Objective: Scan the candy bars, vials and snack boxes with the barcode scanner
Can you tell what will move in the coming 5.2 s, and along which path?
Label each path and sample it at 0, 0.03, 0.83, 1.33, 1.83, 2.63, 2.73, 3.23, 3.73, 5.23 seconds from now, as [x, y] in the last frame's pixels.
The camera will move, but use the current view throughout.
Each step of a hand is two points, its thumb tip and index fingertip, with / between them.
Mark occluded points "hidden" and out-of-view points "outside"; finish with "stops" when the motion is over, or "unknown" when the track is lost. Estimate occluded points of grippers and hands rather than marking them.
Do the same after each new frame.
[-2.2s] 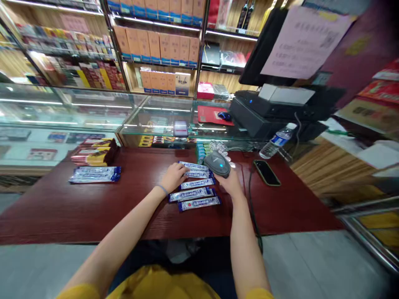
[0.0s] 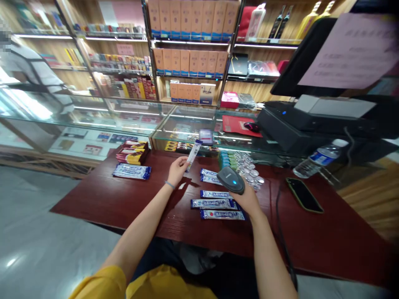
gray handheld barcode scanner: [231, 179] [231, 180] [234, 179] [234, 179] [239, 177] [244, 176] [243, 176] [244, 175] [235, 177] [226, 182]
blue and white candy bar: [193, 154] [192, 154] [133, 171] [134, 170] [131, 169] stops
blue and white candy bar: hidden hidden [216, 175] [216, 175] [216, 175] [216, 175] [216, 175] [215, 178] [193, 160] [179, 160]
left hand: [190, 162]/[190, 160] [189, 161]/[189, 159] [125, 169]/[127, 168] [124, 171]/[130, 168] [151, 166]/[153, 162] [210, 176]/[215, 172] [211, 176]/[216, 173] [204, 175]/[207, 173] [190, 168]/[190, 162] [178, 159]/[176, 163]
right hand: [229, 190]/[231, 178] [229, 190]/[231, 178] [229, 189]/[234, 175] [229, 189]/[235, 175] [234, 186]/[238, 173] [239, 185]/[242, 173] [238, 185]/[241, 173] [238, 185]/[242, 172] [232, 188]/[236, 173] [226, 192]/[226, 180]

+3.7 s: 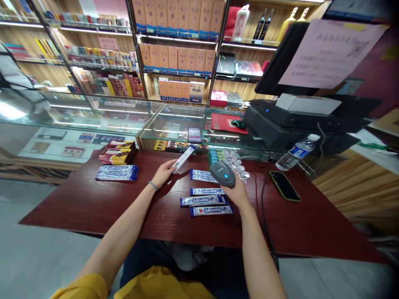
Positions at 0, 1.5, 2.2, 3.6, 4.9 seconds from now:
gray handheld barcode scanner: [223, 174] [215, 179] [212, 182] [222, 177] [235, 172]
blue and white candy bar: [183, 159] [169, 159] [170, 159] [120, 170] [114, 167]
left hand: [179, 167]/[180, 160] [167, 158]/[165, 162] [168, 159]/[165, 163] [115, 172]/[121, 167] [199, 179]/[204, 174]
right hand: [220, 184]/[224, 170] [214, 189]/[215, 177] [213, 192]/[212, 177] [218, 185]/[221, 174] [229, 181]/[232, 171]

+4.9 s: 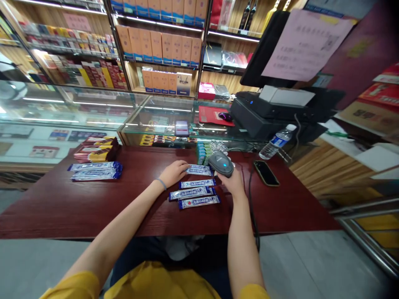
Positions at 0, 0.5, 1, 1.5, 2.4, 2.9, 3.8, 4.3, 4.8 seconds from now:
gray handheld barcode scanner: [221, 164] [218, 164] [219, 164] [205, 169] [207, 169] [209, 169] [211, 167] [215, 166] [216, 165]
blue and white candy bar: [199, 169] [198, 167] [175, 157] [173, 155] [159, 145] [106, 165] [98, 169] [96, 167] [96, 167]
blue and white candy bar: hidden [190, 166] [190, 166] [190, 166] [190, 166] [190, 166] [190, 166] [190, 166] [198, 167]
left hand: [187, 172]/[192, 167] [190, 173]/[190, 174] [169, 161]/[172, 159] [167, 159]/[170, 157] [159, 154]/[158, 147] [97, 172]/[102, 163] [96, 172]/[105, 163] [176, 165]/[180, 159] [193, 171]/[194, 164]
right hand: [216, 172]/[219, 162] [214, 173]/[217, 162] [213, 172]/[217, 160] [203, 180]/[204, 168] [205, 179]/[206, 168] [206, 178]/[208, 168] [208, 177]/[211, 164] [211, 176]/[215, 161] [212, 174]/[216, 162]

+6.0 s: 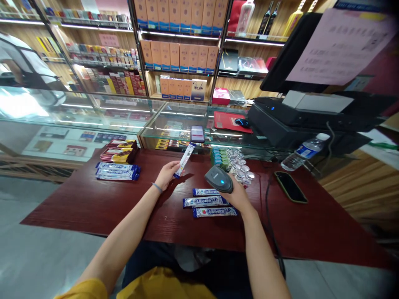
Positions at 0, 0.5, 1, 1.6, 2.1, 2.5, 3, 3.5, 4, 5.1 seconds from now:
gray handheld barcode scanner: [219, 179] [222, 180] [223, 178] [226, 177] [225, 177] [226, 177] [229, 175] [238, 174] [256, 200] [236, 182]
blue and white candy bar: [185, 160] [185, 160] [177, 154] [117, 163] [117, 169] stops
blue and white candy bar: [208, 192] [208, 192] [208, 192] [208, 192] [208, 192] [208, 192] [208, 192] [208, 192] [214, 191] [186, 167]
left hand: [183, 165]/[183, 163] [182, 165]/[183, 163] [177, 162]/[176, 159] [108, 170]/[111, 166] [107, 170]/[112, 167] [109, 168]/[115, 165] [160, 168]/[165, 165] [205, 186]/[208, 182] [207, 193]/[209, 187] [180, 170]/[182, 170]
right hand: [219, 190]/[219, 177] [220, 190]/[220, 178] [221, 188]/[223, 176] [222, 187]/[224, 175] [221, 186]/[224, 174] [222, 186]/[224, 175] [225, 185]/[228, 171] [233, 184]/[235, 172] [253, 212]/[256, 196] [233, 195]/[237, 178]

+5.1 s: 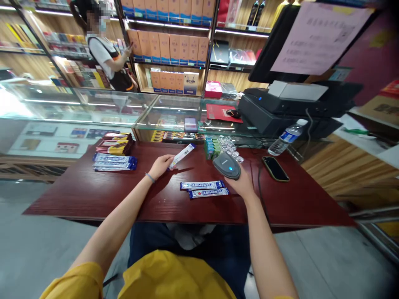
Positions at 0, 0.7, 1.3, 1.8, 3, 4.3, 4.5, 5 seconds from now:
gray handheld barcode scanner: [227, 165] [207, 170] [211, 170] [217, 168] [247, 187] [226, 167] [213, 163] [204, 167]
blue and white candy bar: [181, 155] [173, 156] [136, 147] [114, 174] [109, 173] stops
blue and white candy bar: [199, 185] [199, 185] [199, 185] [199, 185] [199, 185] [178, 156] [173, 151] [170, 149]
left hand: [175, 158]/[178, 158] [167, 158]/[169, 159] [131, 159]/[131, 150] [103, 179]/[109, 176] [182, 180]/[186, 175] [174, 160]/[176, 157] [171, 156]/[172, 154] [168, 154]/[170, 153]
right hand: [224, 176]/[228, 162] [209, 180]/[208, 167] [212, 179]/[212, 168] [214, 177]/[217, 166] [244, 197]/[247, 183] [225, 177]/[228, 163] [214, 173]/[215, 159] [206, 176]/[206, 165]

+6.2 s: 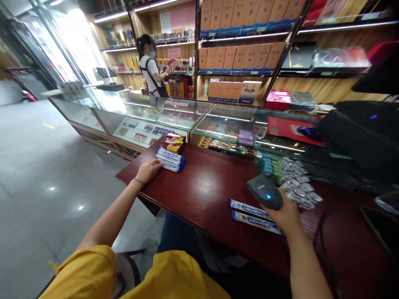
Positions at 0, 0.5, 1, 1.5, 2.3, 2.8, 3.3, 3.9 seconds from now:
gray handheld barcode scanner: [265, 192] [266, 191] [290, 210] [336, 250] [309, 210] [261, 189] [261, 193] [266, 193]
blue and white candy bar: [251, 209] [251, 209] [251, 209] [259, 211] [233, 176] [219, 160] [219, 161] [186, 153]
left hand: [160, 167]/[164, 165] [166, 168]/[169, 163] [222, 187]/[226, 180] [251, 210]/[256, 207] [231, 177]/[231, 177] [219, 164]/[218, 163] [218, 164]/[218, 163] [180, 157]/[182, 154]
right hand: [262, 202]/[268, 189] [264, 201]/[269, 188] [287, 223]/[293, 204] [328, 262]/[338, 244] [302, 220]/[312, 206] [262, 200]/[264, 186] [261, 203]/[264, 189] [265, 203]/[268, 191]

